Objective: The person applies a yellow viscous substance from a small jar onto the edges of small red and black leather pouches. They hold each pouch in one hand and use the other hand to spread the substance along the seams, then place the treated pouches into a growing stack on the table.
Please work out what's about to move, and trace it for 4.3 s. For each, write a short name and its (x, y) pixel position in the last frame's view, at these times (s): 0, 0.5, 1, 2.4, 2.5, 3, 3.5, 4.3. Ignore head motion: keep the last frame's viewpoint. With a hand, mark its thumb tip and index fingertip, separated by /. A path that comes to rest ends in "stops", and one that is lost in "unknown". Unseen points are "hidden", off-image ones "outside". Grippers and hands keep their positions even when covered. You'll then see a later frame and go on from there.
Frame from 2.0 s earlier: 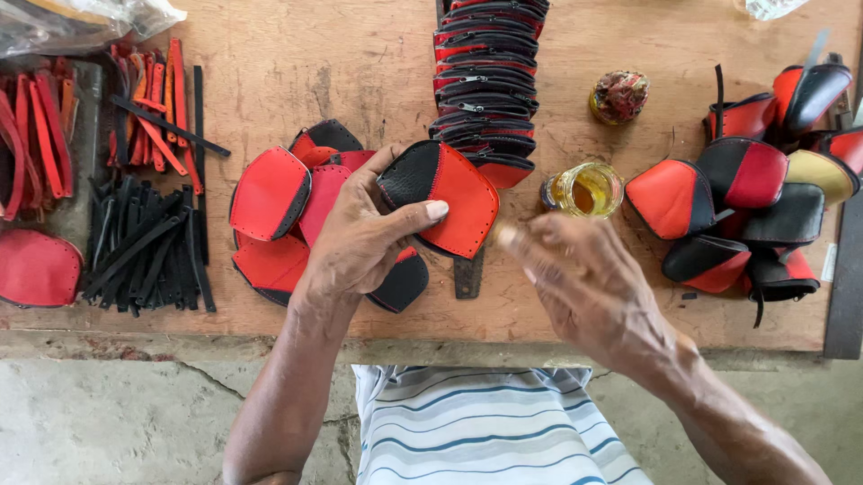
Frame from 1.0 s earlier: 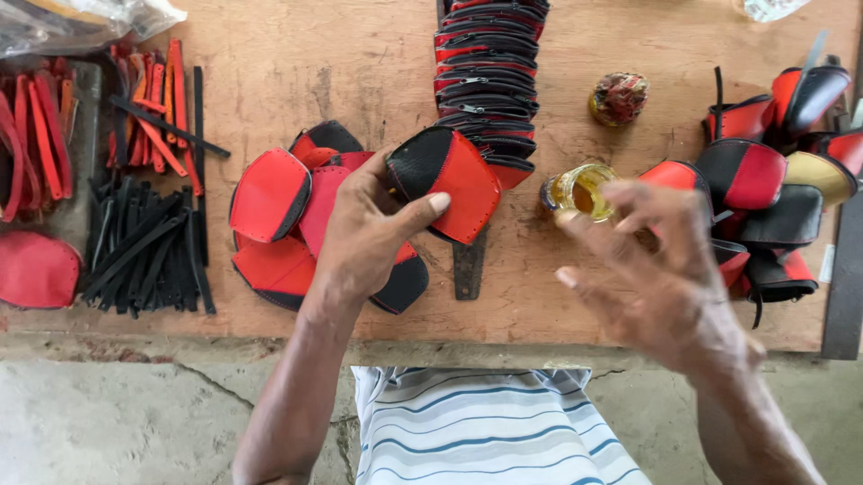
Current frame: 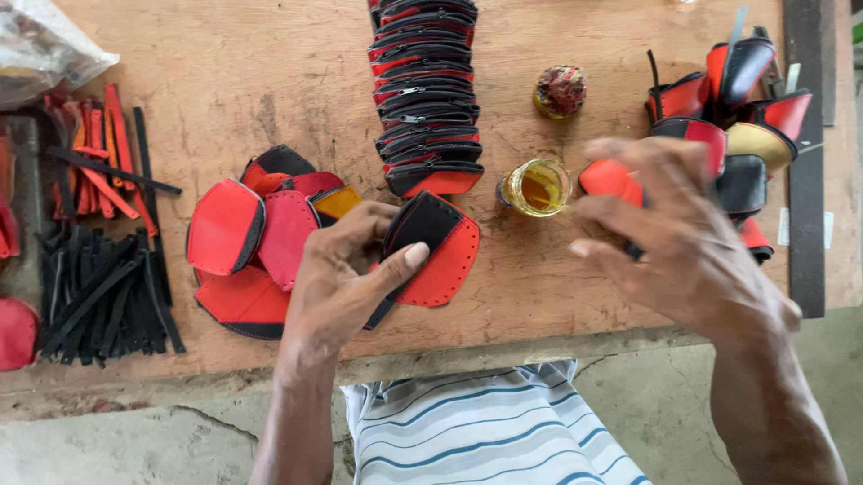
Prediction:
red and black leather zip pouch: (431, 251) (430, 286) (424, 289) (409, 266) (411, 266) (413, 264) (403, 249) (398, 241)
left hand: (422, 256)/(421, 240) (434, 278)/(443, 247) (432, 279)/(444, 249) (407, 263)/(408, 230) (409, 261)/(408, 230) (410, 259)/(408, 226) (399, 252)/(387, 210) (394, 244)/(383, 191)
right hand: (572, 255)/(571, 217) (517, 342)/(494, 240) (515, 336)/(485, 252) (507, 322)/(486, 257) (504, 315)/(477, 240) (491, 313)/(464, 231) (485, 305)/(454, 235) (478, 308)/(446, 234)

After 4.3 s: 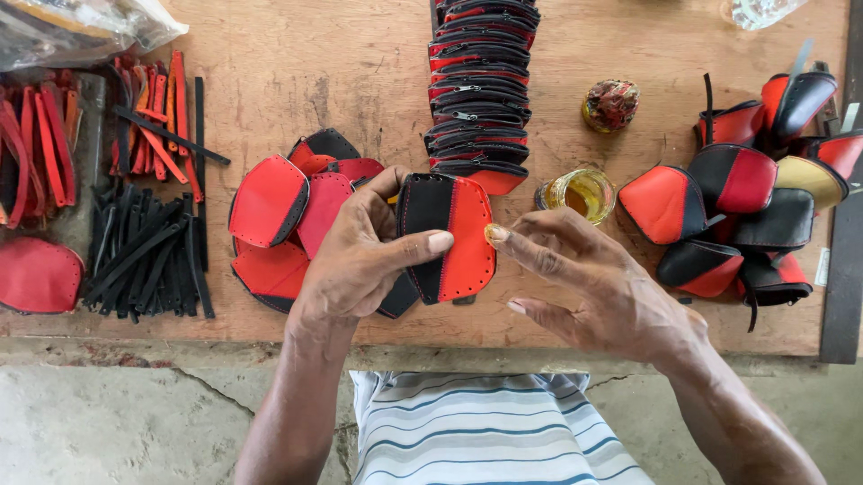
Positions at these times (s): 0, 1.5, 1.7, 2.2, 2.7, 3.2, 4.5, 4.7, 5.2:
red and black leather zip pouch: (448, 236) (428, 197) (424, 195) (424, 193) (424, 191) (476, 241) (482, 188) stops
left hand: (445, 238)/(438, 186) (428, 207)/(424, 161) (424, 201)/(417, 161) (425, 199)/(416, 162) (423, 196)/(413, 162) (466, 250)/(469, 224) (502, 198)/(500, 171) (489, 192)/(486, 159) (405, 276)/(419, 228)
right hand: (516, 313)/(496, 235) (508, 277)/(486, 230) (504, 275)/(484, 230) (515, 272)/(483, 228) (514, 289)/(469, 249) (584, 263)/(594, 230) (599, 242)/(612, 206) (599, 245)/(613, 209) (577, 255)/(586, 221)

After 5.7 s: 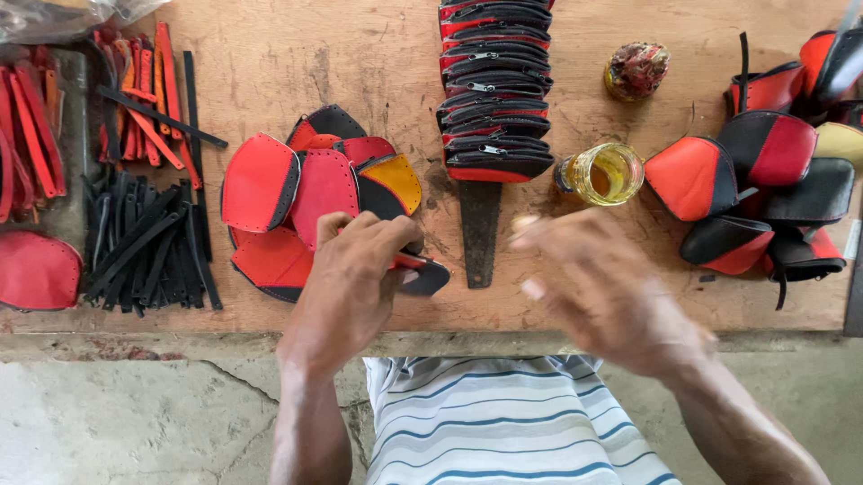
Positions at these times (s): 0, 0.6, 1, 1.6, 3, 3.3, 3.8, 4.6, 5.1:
red and black leather zip pouch: (409, 272) (357, 223) (437, 233) (495, 247) (503, 287) (498, 283) (485, 271) (481, 269) (481, 258)
left hand: (405, 268)/(421, 244) (387, 219)/(374, 185) (451, 239)/(439, 208) (515, 245)/(511, 228) (517, 298)/(538, 269) (511, 294)/(522, 270) (495, 277)/(499, 263) (487, 274)/(506, 253) (486, 248)/(502, 234)
right hand: (528, 290)/(520, 238) (466, 355)/(439, 284) (510, 326)/(536, 221) (626, 262)/(638, 200) (566, 359)/(556, 240) (559, 362)/(545, 256) (550, 324)/(535, 270) (559, 279)/(522, 243) (536, 286)/(520, 227)

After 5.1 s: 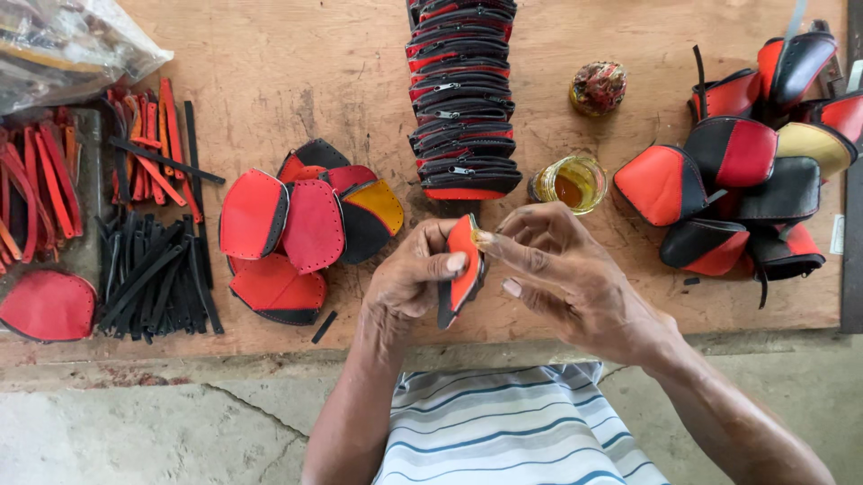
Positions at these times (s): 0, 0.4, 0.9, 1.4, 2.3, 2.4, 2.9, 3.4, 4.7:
red and black leather zip pouch: (461, 269) (457, 247) (498, 262) (497, 245) (491, 248) (486, 247) (487, 245) (483, 247) (482, 260)
left hand: (459, 259)/(477, 245) (452, 228)/(468, 220) (486, 259)/(490, 240) (481, 256)/(494, 223) (480, 262)/(492, 225) (477, 259)/(486, 220) (473, 260)/(486, 217) (471, 271)/(484, 221) (482, 279)/(493, 210)
right hand: (509, 293)/(482, 237) (506, 291)/(468, 282) (584, 239)/(576, 182) (603, 252)/(606, 196) (536, 351)/(527, 223) (531, 367)/(499, 281) (543, 284)/(539, 209) (534, 270)/(524, 223) (600, 237)/(586, 184)

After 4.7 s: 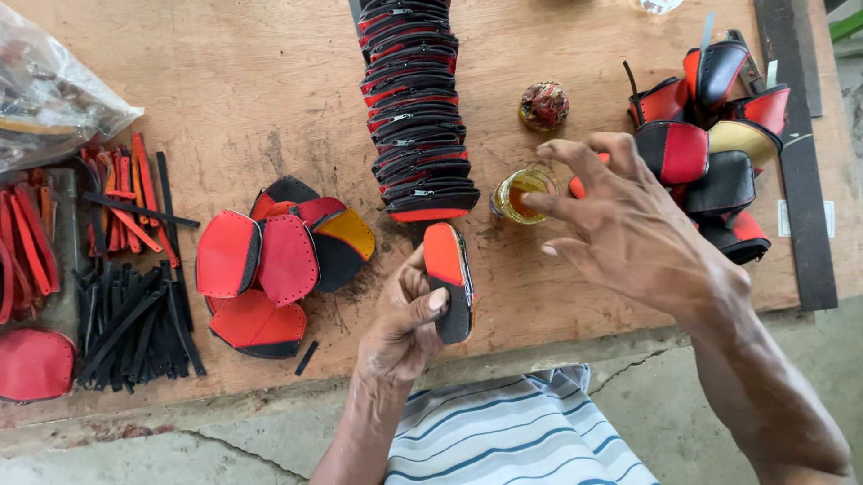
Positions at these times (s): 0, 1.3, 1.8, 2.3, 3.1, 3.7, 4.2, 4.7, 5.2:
red and black leather zip pouch: (448, 280) (443, 254) (437, 247) (432, 247) (440, 252) (441, 259) (434, 263) (438, 260) (433, 299)
left hand: (447, 297)/(455, 234) (439, 261)/(453, 236) (431, 250)/(441, 231) (428, 250)/(434, 229) (437, 259)/(446, 237) (433, 270)/(441, 246) (430, 268)/(442, 251) (429, 274)/(439, 245) (434, 286)/(443, 262)
right hand: (555, 249)/(536, 203) (506, 325)/(478, 254) (536, 287)/(477, 260) (511, 293)/(468, 289) (520, 247)/(495, 204) (539, 237)/(569, 179) (492, 354)/(467, 260) (485, 340)/(457, 297) (532, 300)/(511, 246)

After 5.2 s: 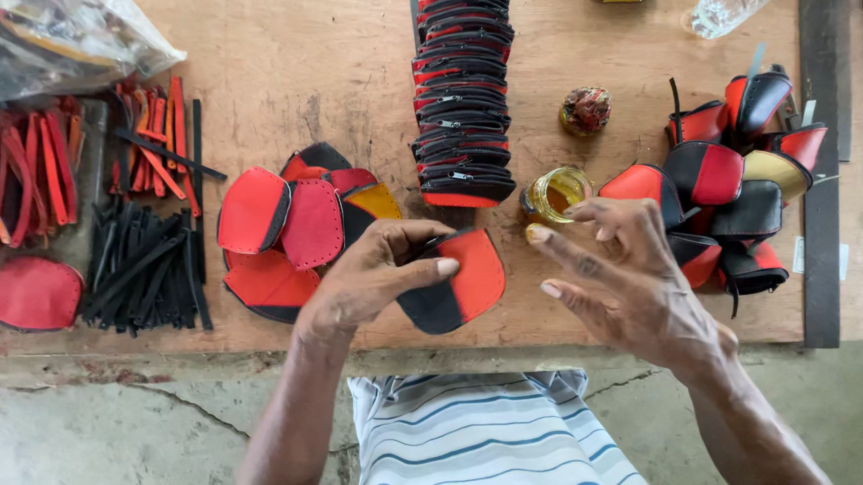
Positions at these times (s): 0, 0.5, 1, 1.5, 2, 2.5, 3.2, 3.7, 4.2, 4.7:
red and black leather zip pouch: (452, 280) (446, 296) (445, 291) (450, 286) (444, 267) (452, 262) (450, 242) (449, 236) (435, 215) (435, 210)
left hand: (456, 267)/(466, 246) (457, 287)/(470, 267) (458, 277)/(470, 265) (460, 274)/(474, 257) (446, 255)/(451, 231) (451, 261)/(447, 226) (441, 240)/(442, 203) (443, 240)/(442, 189) (435, 223)/(428, 172) (435, 221)/(426, 165)
right hand: (549, 295)/(541, 236) (533, 291)/(501, 254) (550, 311)/(518, 304) (534, 291)/(503, 258) (543, 293)/(511, 267) (532, 281)/(505, 233) (552, 335)/(501, 307) (542, 279)/(501, 240) (531, 299)/(494, 273) (528, 283)/(496, 244)

